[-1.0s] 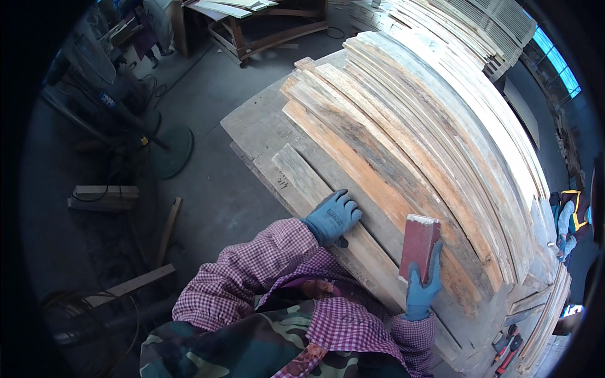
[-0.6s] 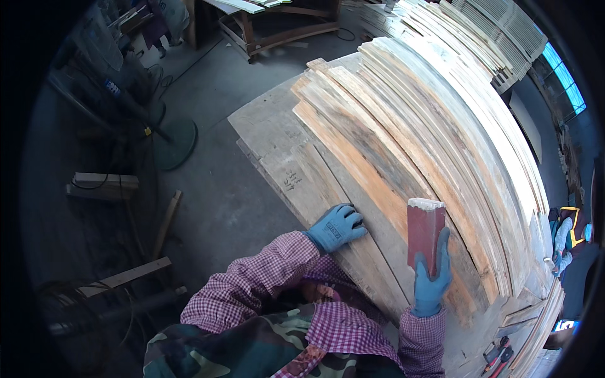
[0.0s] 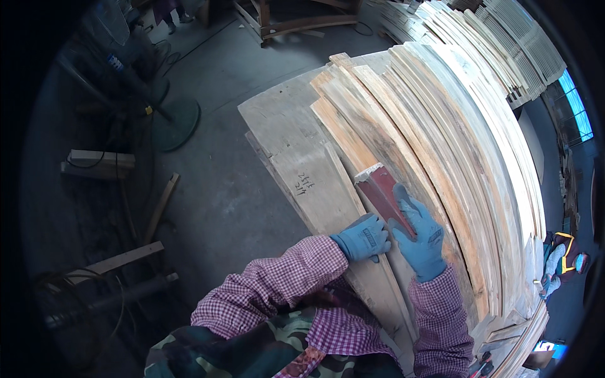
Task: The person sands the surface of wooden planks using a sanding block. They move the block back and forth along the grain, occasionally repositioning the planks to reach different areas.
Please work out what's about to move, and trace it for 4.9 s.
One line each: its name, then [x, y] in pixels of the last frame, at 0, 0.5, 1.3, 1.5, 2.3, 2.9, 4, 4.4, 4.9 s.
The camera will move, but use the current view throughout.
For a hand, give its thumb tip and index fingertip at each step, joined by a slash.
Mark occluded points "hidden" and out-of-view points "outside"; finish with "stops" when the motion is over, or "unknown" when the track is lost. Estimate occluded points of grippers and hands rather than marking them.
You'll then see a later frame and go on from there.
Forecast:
dark red sanding block: [385, 200] [339, 144] [371, 218] [366, 198] [380, 213] [397, 271] [414, 328] [395, 284] [413, 328]
long thin pale wooden plank: [380, 265] [381, 261] [384, 264] [386, 264] [387, 269] [375, 262] [371, 279] stops
left hand: [377, 257]/[382, 245] [392, 244]/[403, 228] [401, 285]/[417, 276] [401, 286]/[418, 277] [374, 282]/[393, 280] [330, 186]/[338, 166] [313, 167]/[326, 151] stops
right hand: [390, 224]/[395, 194] [346, 169]/[345, 141] [378, 245]/[376, 225] [372, 227]/[371, 203] [384, 239]/[388, 210] [394, 290]/[402, 273] [407, 346]/[417, 337] [396, 307]/[400, 293] [404, 348]/[418, 337]

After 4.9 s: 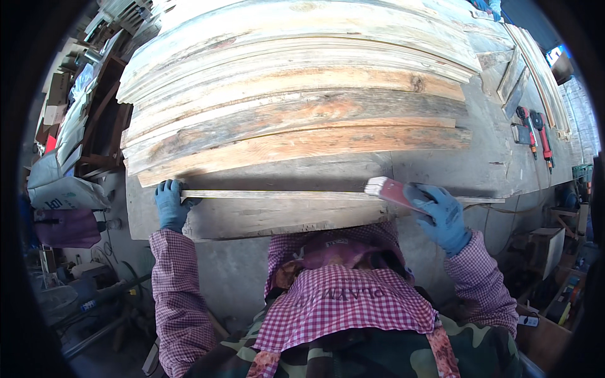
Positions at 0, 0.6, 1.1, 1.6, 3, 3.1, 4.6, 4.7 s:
dark red sanding block: [398, 195] [316, 192] [327, 178] [401, 183] [408, 175] [363, 170] [467, 151] [467, 152]
long thin pale wooden plank: [333, 198] [303, 189] [311, 185] [321, 198] [346, 200] [344, 200] [366, 185] [367, 186]
left hand: [194, 200]/[181, 186] [211, 194]/[198, 178] [213, 191]/[200, 173] [202, 196]/[188, 180] [187, 199]/[177, 186] [187, 199]/[177, 185] [200, 201]/[189, 186] [208, 201]/[197, 185]
right hand: [417, 217]/[412, 197] [332, 211]/[321, 172] [342, 197]/[339, 156] [415, 187]/[419, 163] [401, 200]/[427, 166] [360, 202]/[382, 161] [453, 168]/[480, 150] [453, 168]/[479, 149]

